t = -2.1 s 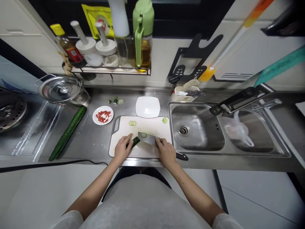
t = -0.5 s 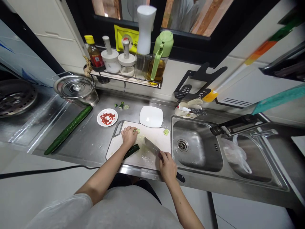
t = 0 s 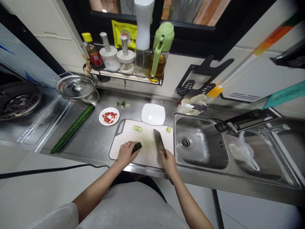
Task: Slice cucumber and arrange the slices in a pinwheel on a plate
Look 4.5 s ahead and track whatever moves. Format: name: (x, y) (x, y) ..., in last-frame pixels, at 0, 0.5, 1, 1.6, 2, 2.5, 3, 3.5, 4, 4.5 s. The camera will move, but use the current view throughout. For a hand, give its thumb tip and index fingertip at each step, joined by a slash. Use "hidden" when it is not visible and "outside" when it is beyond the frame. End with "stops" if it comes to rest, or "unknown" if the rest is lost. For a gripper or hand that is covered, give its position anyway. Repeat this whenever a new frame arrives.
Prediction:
kitchen knife with black handle: (162, 149) (150, 153) (148, 154) (146, 153) (146, 152) (146, 151) (147, 152) (147, 151) (151, 152) (158, 153)
left hand: (138, 150)/(138, 143) (137, 148)/(139, 143) (136, 148)/(139, 143) (136, 147)/(138, 143) (136, 147)/(138, 143) (136, 147)/(139, 143) (136, 147)/(139, 143) (136, 147)/(139, 142) (136, 144)/(137, 140) (142, 144)/(141, 140)
right hand: (161, 151)/(160, 153) (153, 157)/(152, 158) (152, 162)/(149, 160) (151, 163)/(147, 160) (151, 162)/(147, 159) (151, 160)/(147, 158) (151, 161)/(147, 158) (151, 159)/(147, 157) (156, 157)/(151, 151) (160, 155)/(155, 147)

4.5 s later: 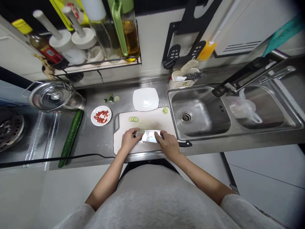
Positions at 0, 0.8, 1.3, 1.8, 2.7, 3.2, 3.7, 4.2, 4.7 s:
kitchen knife with black handle: (160, 137) (163, 139) (164, 138) (156, 140) (150, 145) stops
short cucumber piece: (134, 135) (135, 139) (135, 139) (134, 139) (135, 143) (134, 143) stops
thin cucumber slice: (142, 132) (139, 121) stops
left hand: (142, 133)/(140, 130) (137, 120)/(138, 118) (135, 122)/(136, 120) (139, 140)/(138, 133) (139, 143)/(141, 137) stops
right hand: (162, 139)/(155, 133) (166, 142)/(163, 135) (167, 142)/(163, 134) (158, 143)/(158, 144) (154, 150)/(153, 149) (154, 150)/(153, 149) (155, 152)/(153, 150) (153, 155)/(153, 150) (151, 157)/(152, 150)

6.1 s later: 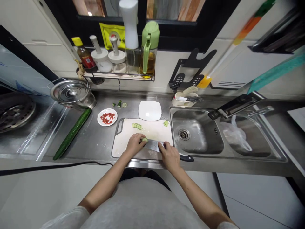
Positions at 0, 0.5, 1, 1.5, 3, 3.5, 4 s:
kitchen knife with black handle: (161, 148) (166, 149) (164, 147) (158, 149) (149, 152) stops
thin cucumber slice: (144, 140) (143, 128) stops
left hand: (145, 140)/(145, 138) (141, 127)/(141, 127) (139, 128)/(139, 128) (139, 149)/(140, 143) (137, 145)/(139, 141) stops
right hand: (163, 149)/(159, 143) (170, 153)/(166, 146) (168, 150)/(165, 146) (158, 149)/(157, 151) (151, 156)/(151, 156) stops

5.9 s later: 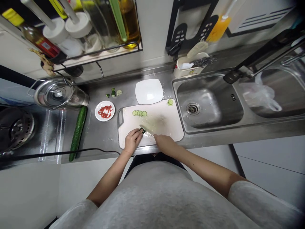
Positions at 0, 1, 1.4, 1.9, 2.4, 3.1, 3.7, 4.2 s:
kitchen knife with black handle: (153, 134) (151, 134) (161, 130) (165, 133) (169, 132) (165, 135) (156, 138) (157, 138)
thin cucumber slice: hidden hidden (149, 124) (152, 127) (153, 122) (146, 114) stops
left hand: (141, 135)/(143, 131) (141, 134)/(143, 130) (142, 136)/(141, 130) (144, 134)/(141, 128) (150, 122)/(150, 121) (143, 132)/(144, 129) (143, 137)/(145, 131) (143, 136)/(145, 131)
right hand: (158, 147)/(156, 141) (156, 140)/(154, 138) (165, 133)/(159, 127) (168, 133)/(164, 127) (174, 133)/(169, 127) (167, 136)/(167, 139) (160, 142)/(160, 142) (160, 147)/(160, 143)

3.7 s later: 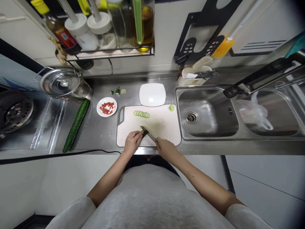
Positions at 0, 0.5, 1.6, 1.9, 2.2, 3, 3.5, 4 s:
kitchen knife with black handle: (154, 139) (155, 140) (154, 140) (154, 140) (153, 140) (164, 133) (166, 136) (175, 139)
thin cucumber slice: hidden hidden hidden hidden hidden (150, 127) (148, 129) (149, 116)
left hand: (141, 136)/(144, 131) (141, 136)/(144, 132) (141, 136)/(144, 131) (141, 136)/(144, 131) (141, 136)/(144, 131) (142, 134)/(141, 127) (147, 127)/(147, 126) (149, 114)/(149, 113)
right hand: (158, 143)/(158, 144) (157, 148)/(157, 144) (156, 150)/(156, 145) (157, 150)/(156, 145) (156, 149)/(155, 144) (168, 136)/(162, 129) (171, 138)/(165, 131) (179, 143)/(175, 135)

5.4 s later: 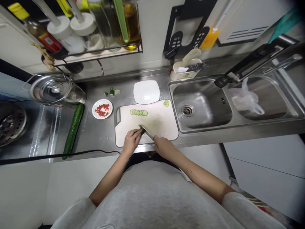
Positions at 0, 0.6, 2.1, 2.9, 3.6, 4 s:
kitchen knife with black handle: (152, 137) (151, 136) (152, 137) (160, 132) (161, 131) (160, 129)
short cucumber piece: (140, 132) (140, 133) (140, 133) (122, 122) (116, 113) (115, 113)
left hand: (139, 135)/(142, 130) (139, 134)/(142, 130) (139, 135)/(140, 128) (122, 126)/(117, 121) (120, 116)/(113, 111) (118, 117)/(111, 113)
right hand: (157, 146)/(155, 142) (157, 144)/(154, 142) (157, 140)/(155, 139) (165, 134)/(159, 128) (166, 134)/(161, 128) (165, 132)/(161, 126)

